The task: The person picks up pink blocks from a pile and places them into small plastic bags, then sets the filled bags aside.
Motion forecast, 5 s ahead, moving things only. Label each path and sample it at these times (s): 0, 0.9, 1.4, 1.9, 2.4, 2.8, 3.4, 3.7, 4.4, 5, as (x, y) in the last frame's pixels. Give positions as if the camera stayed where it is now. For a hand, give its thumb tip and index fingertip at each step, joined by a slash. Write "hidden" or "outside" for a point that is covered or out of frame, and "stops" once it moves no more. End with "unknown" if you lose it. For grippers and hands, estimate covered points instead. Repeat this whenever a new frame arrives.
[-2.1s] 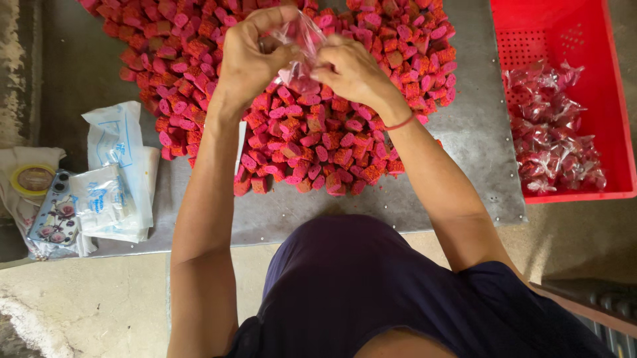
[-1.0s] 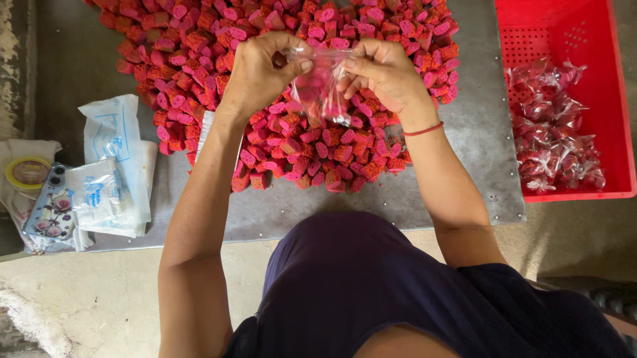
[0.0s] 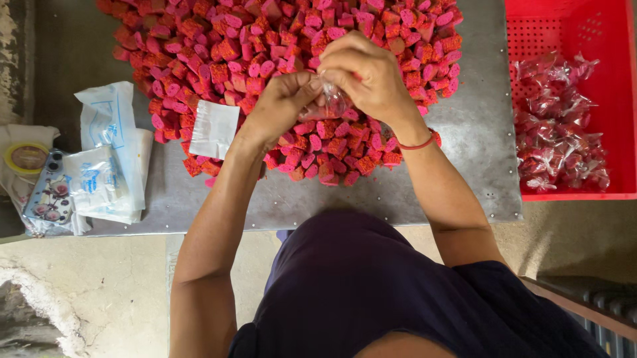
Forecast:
small clear plastic bag of pink blocks: (326, 97) (326, 149) (536, 89) hidden hidden hidden hidden hidden hidden hidden
stack of flat plastic bags: (214, 129) (214, 129) (186, 119) (269, 151) (283, 146) (217, 122) stops
small clear plastic bag: hidden hidden hidden hidden hidden (305, 83) (305, 120) (320, 108) (308, 142) (286, 112)
left hand: (322, 79)/(324, 98) (322, 136)/(321, 136) (222, 134)/(210, 113) (263, 143)/(277, 129) (292, 128)/(284, 103) (218, 109)/(196, 95) (293, 118)/(296, 111) (302, 124)/(309, 120) (306, 145)/(309, 144) (276, 123)/(292, 115)
right hand: (323, 78)/(322, 76) (336, 140)/(333, 137) (524, 113)/(517, 111) (292, 153)/(288, 127) (322, 114)/(323, 127) (339, 73)/(335, 76) (322, 111)/(321, 119) (342, 107)/(337, 110) (323, 138)/(322, 136) (400, 126)/(429, 98)

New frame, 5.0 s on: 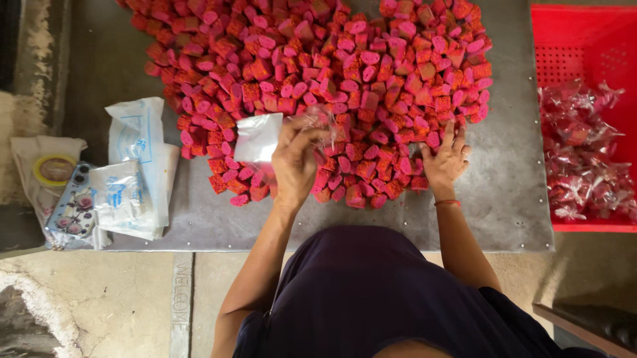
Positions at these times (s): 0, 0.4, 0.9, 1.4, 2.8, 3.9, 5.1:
small clear plastic bag: (317, 129) (287, 123) (316, 82) (353, 79) (329, 108) (345, 133) hidden
handful of pink blocks: hidden (451, 131) (380, 103) (358, 81) hidden hidden hidden
left hand: (305, 140)/(323, 133) (292, 129)/(288, 111) (352, 109)/(358, 65) (349, 91)/(348, 50) (313, 79)/(307, 88) (344, 114)/(345, 113) (234, 126)/(230, 123)
right hand: (421, 148)/(452, 122) (438, 128)/(453, 120) (388, 80)/(372, 81) (364, 84)/(361, 61) (342, 111)/(341, 112) (354, 118)/(352, 108) (467, 107)/(462, 108)

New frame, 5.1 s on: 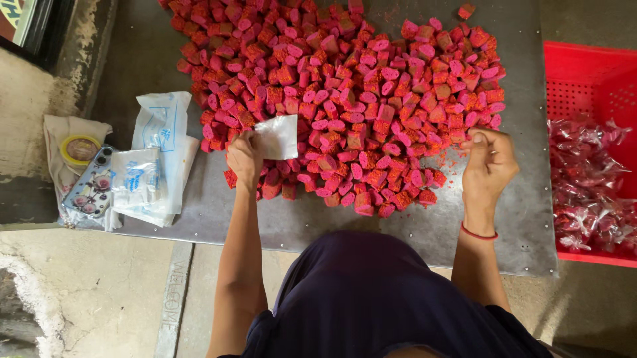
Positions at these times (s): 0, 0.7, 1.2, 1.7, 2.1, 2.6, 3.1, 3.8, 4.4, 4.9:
small clear plastic bag: hidden (340, 132) (348, 136) (354, 144) (337, 155) (320, 115) (332, 149) (323, 169) (313, 166) (314, 159)
handful of pink blocks: hidden hidden hidden hidden hidden hidden hidden hidden (420, 140) (420, 122)
left hand: (257, 137)/(253, 135) (339, 128)/(326, 86) (335, 116)/(337, 116) (338, 134)/(343, 139) (340, 146)/(344, 145) (331, 142)/(329, 136) (310, 154)/(319, 127) (312, 178)/(314, 157) (297, 173)/(299, 148) (302, 167)/(301, 142)
right hand: (481, 134)/(476, 135) (348, 118)/(339, 101) (364, 124)/(365, 112) (374, 123)/(376, 124) (346, 151)/(352, 147) (376, 145)/(397, 116) (385, 144)/(396, 133) (375, 156)/(388, 137) (433, 121)/(434, 122) (445, 102)/(423, 97)

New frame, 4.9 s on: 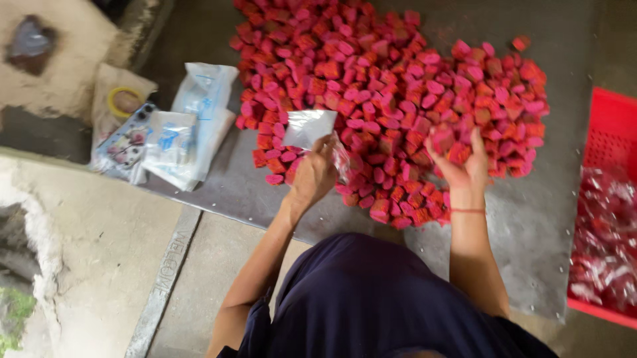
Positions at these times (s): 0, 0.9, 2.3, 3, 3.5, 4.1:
small clear plastic bag: (341, 159) (381, 105) (389, 125) (365, 148) (392, 179) (392, 179)
handful of pink blocks: (450, 144) (424, 125) hidden hidden hidden hidden
left hand: (328, 165)/(333, 140) (377, 119)/(394, 85) (382, 98)/(377, 95) (372, 136)/(373, 143) (388, 159)/(391, 151) (397, 168)/(397, 167)
right hand: (479, 128)/(457, 120) (461, 101)/(418, 101) (410, 104)/(409, 109) (387, 163)/(377, 161) (403, 156)/(399, 154) (404, 168)/(407, 158)

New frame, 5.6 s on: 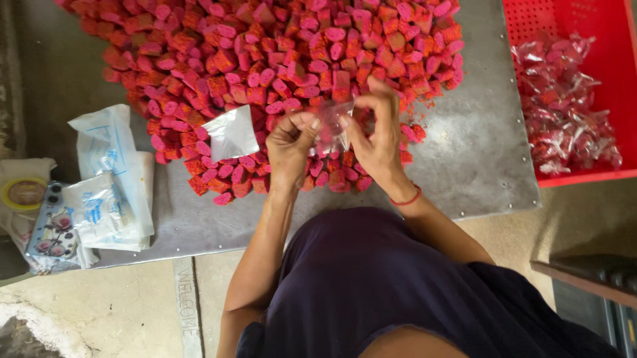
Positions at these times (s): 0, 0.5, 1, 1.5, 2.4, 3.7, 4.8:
small clear plastic bag: (331, 127) (345, 127) (300, 95) (343, 161) (302, 141) (300, 119) (329, 88)
handful of pink blocks: hidden hidden hidden hidden hidden (405, 102) (350, 81)
left hand: (316, 120)/(317, 115) (298, 126)/(296, 113) (260, 121)/(249, 111) (326, 144)/(327, 126) (285, 138)/(287, 129) (284, 121)/(281, 102) (331, 86)/(317, 42)
right hand: (348, 114)/(363, 95) (376, 127)/(380, 118) (413, 104)/(416, 98) (369, 125)/(364, 125) (371, 168)/(371, 144) (422, 93)/(418, 82) (342, 71)/(327, 51)

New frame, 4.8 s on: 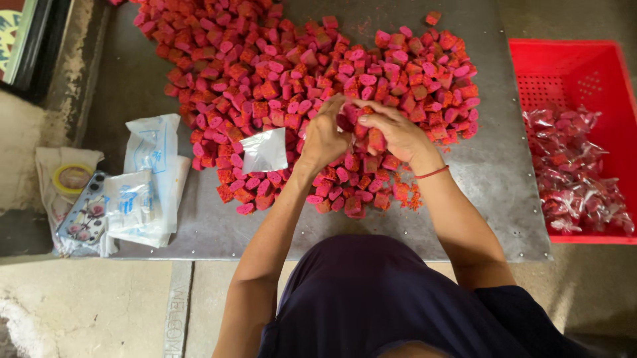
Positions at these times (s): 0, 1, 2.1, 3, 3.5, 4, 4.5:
small clear plastic bag: (347, 134) (327, 104) (350, 172) (342, 172) hidden hidden hidden
left hand: (349, 133)/(341, 96) (327, 122)/(323, 69) (343, 168)/(341, 157) (329, 153)/(330, 153) (250, 159)/(240, 152) (252, 146)/(248, 146) (346, 170)/(349, 151)
right hand: (362, 120)/(350, 104) (343, 119)/(346, 118) (349, 151)/(342, 148) (358, 159)/(356, 155) (526, 140)/(523, 137) (428, 137)/(426, 136) (354, 162)/(346, 159)

